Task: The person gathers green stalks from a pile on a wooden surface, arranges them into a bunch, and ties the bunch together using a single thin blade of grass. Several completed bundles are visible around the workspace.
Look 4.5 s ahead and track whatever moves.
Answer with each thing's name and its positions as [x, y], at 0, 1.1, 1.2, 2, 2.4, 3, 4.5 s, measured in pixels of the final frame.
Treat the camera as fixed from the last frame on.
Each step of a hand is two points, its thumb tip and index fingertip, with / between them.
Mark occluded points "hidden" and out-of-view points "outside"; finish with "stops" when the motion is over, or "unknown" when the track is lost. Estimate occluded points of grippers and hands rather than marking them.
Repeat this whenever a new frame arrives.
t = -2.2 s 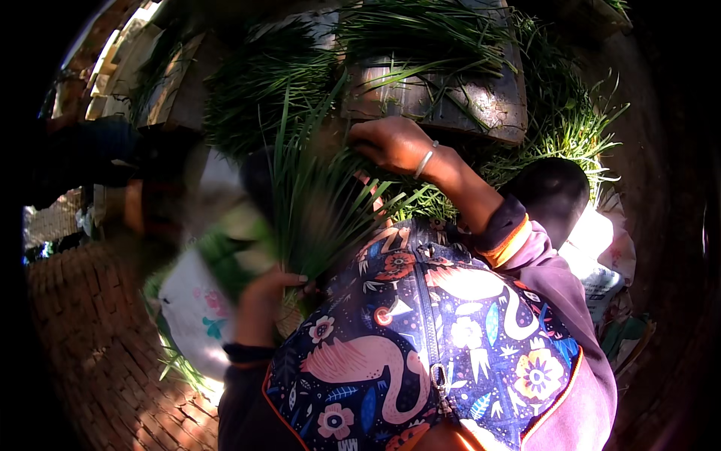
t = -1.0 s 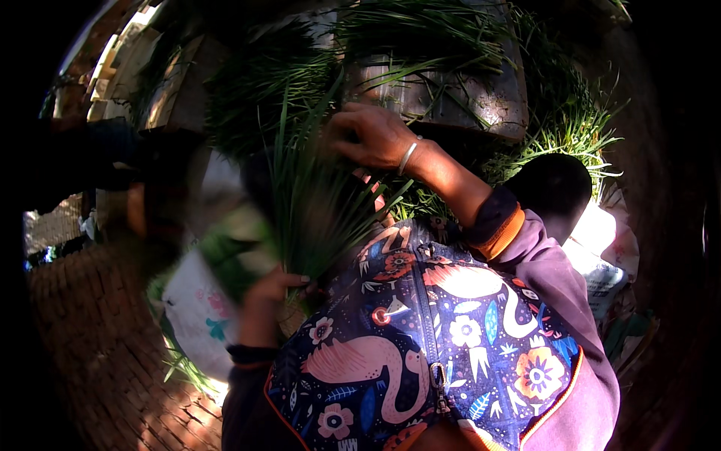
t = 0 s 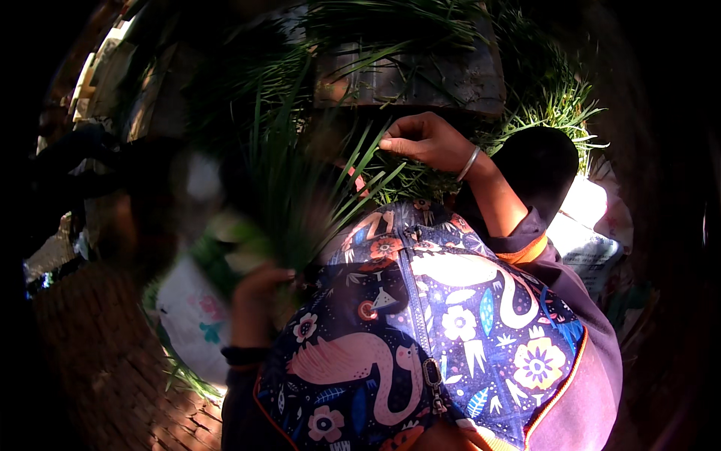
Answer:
large bunch of green stalks: [297, 205] [295, 205] [299, 207] [309, 207] [312, 208] [311, 209] [375, 126]
left hand: [291, 275]/[302, 262] [296, 276]/[304, 260] [298, 276]/[304, 262] [307, 277]/[307, 265] [307, 277]/[307, 263] [309, 273]/[307, 268] [331, 191]/[321, 154]
right hand: [385, 146]/[388, 151] [376, 116]/[379, 115] [400, 101]/[407, 97] [317, 113]/[312, 107] [319, 122]/[320, 121] [338, 143]/[326, 132] [343, 153]/[331, 148]

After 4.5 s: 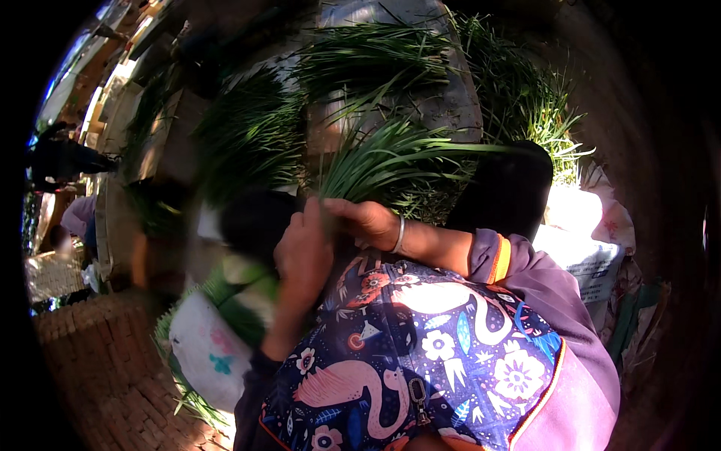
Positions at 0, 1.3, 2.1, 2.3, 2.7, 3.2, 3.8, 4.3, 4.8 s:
large bunch of green stalks: [358, 175] [296, 215] [290, 223] [288, 221] [288, 221] [289, 214] [193, 136] [201, 144] [248, 137]
left hand: [322, 238]/[310, 204] [288, 273]/[249, 238] [289, 276]/[248, 238] [290, 276]/[247, 237] [291, 276]/[248, 237] [288, 273]/[247, 235] [213, 198]/[189, 182] [211, 125]/[216, 130] [265, 107]/[269, 117]
right hand: [328, 204]/[319, 199] [325, 155]/[327, 148] [306, 174]/[300, 155] [303, 172]/[298, 152] [305, 177]/[300, 163] [315, 178]/[316, 171] [371, 97]/[373, 94] [403, 212]/[406, 211] [415, 218]/[420, 221]

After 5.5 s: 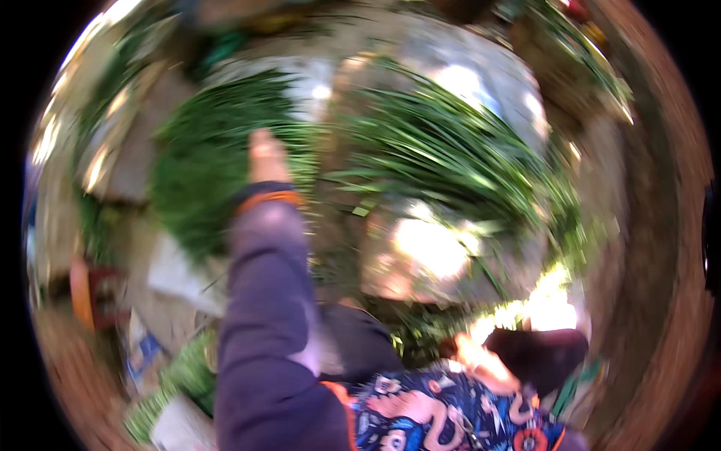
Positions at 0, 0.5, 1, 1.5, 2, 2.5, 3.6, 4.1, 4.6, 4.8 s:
small bunch of green stalks: hidden hidden [497, 176] [452, 267] [449, 267] [440, 256] [406, 251] [430, 290] [424, 286] [410, 273]
left hand: [264, 126]/[267, 132] [147, 151]/[157, 140] [453, 318]/[454, 304] [448, 296]/[456, 290] [450, 295]/[455, 287] [441, 283]/[444, 277] [422, 277]/[418, 270] [447, 311]/[453, 301] [444, 294]/[439, 285] [435, 287]/[428, 279]
right hand: [438, 354]/[434, 344] [517, 277]/[515, 266] [519, 211]/[522, 203] [471, 314]/[464, 320] [463, 308]/[454, 308] [451, 333]/[454, 329] [488, 293]/[496, 281] [515, 298]/[518, 282] [460, 329]/[471, 308] [461, 350]/[463, 333]

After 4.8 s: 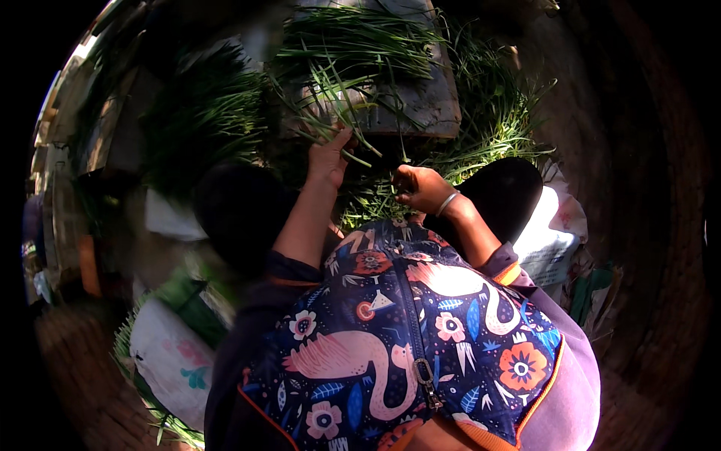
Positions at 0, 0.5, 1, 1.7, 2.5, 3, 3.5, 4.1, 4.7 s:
small bunch of green stalks: [322, 122] [328, 122] [321, 123] [345, 112] [323, 115] [329, 124] [334, 119] [304, 115] [305, 122]
left hand: [350, 131]/[343, 127] [365, 138]/[363, 135] [341, 126]/[346, 120] [348, 152]/[340, 137] [350, 136]/[360, 132] [347, 133]/[358, 128] [352, 134]/[360, 130] [329, 125]/[340, 121] [343, 134]/[341, 134]
right hand: [399, 195]/[399, 181] [376, 152]/[380, 151] [407, 184]/[408, 180] [421, 93]/[424, 85] [414, 126]/[412, 135] [381, 165]/[384, 175] [380, 178]/[385, 182] [410, 182]/[406, 166] [418, 103]/[424, 103]

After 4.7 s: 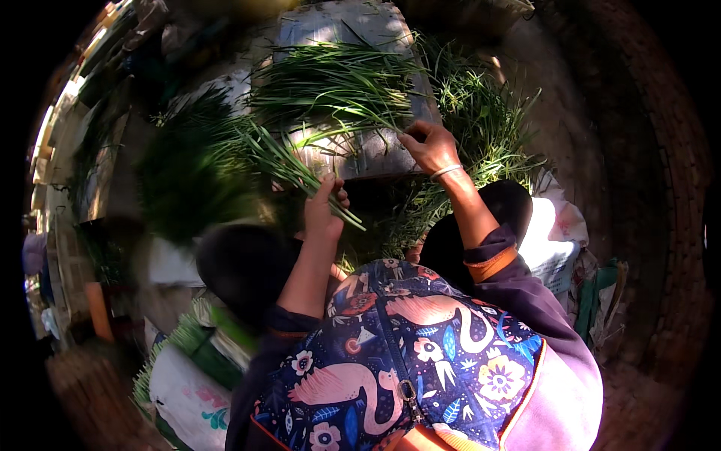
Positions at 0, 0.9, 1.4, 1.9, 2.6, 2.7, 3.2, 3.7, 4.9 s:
small bunch of green stalks: [293, 169] [317, 170] [322, 171] [316, 168] [326, 166] [326, 166] [284, 154] [304, 166] [312, 168]
left hand: [331, 177]/[329, 177] [351, 181]/[344, 177] [354, 182]/[352, 179] [349, 178]/[349, 172] [350, 178]/[357, 182] [360, 181]/[358, 183] [318, 181]/[313, 170] [333, 183]/[337, 177] [347, 179]/[347, 175]
right hand: [401, 138]/[407, 137] [386, 209]/[389, 213] [368, 190]/[368, 197] [406, 202]/[407, 211] [381, 208]/[386, 205] [388, 217]/[394, 217] [414, 183]/[418, 173] [406, 137]/[410, 132] [401, 177]/[402, 177]

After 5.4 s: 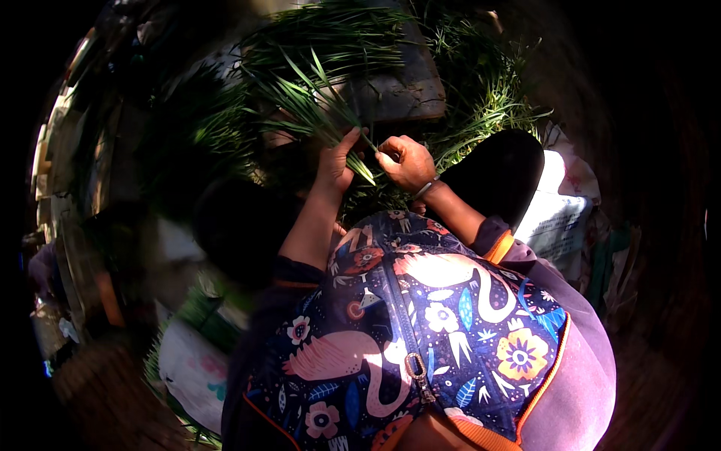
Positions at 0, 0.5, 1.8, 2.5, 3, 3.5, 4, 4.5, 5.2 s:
small bunch of green stalks: [322, 118] [321, 121] [323, 125] [304, 130] [292, 118] [297, 125] [289, 130] [296, 122] [299, 129]
single green stalk: hidden hidden hidden hidden hidden hidden hidden [355, 48] outside
left hand: [357, 132]/[355, 126] [352, 136]/[351, 128] [363, 138]/[358, 137] [345, 131]/[341, 127] [341, 138]/[339, 121] [335, 135]/[333, 115] [330, 145]/[324, 133] [335, 136]/[340, 131] [336, 134]/[338, 128]
right hand: [381, 157]/[385, 153] [372, 140]/[372, 143] [378, 146]/[374, 150] [396, 148]/[393, 154] [377, 171]/[382, 181] [368, 139]/[367, 148] [404, 137]/[400, 128] [397, 60]/[401, 56] [441, 7]/[434, 13]

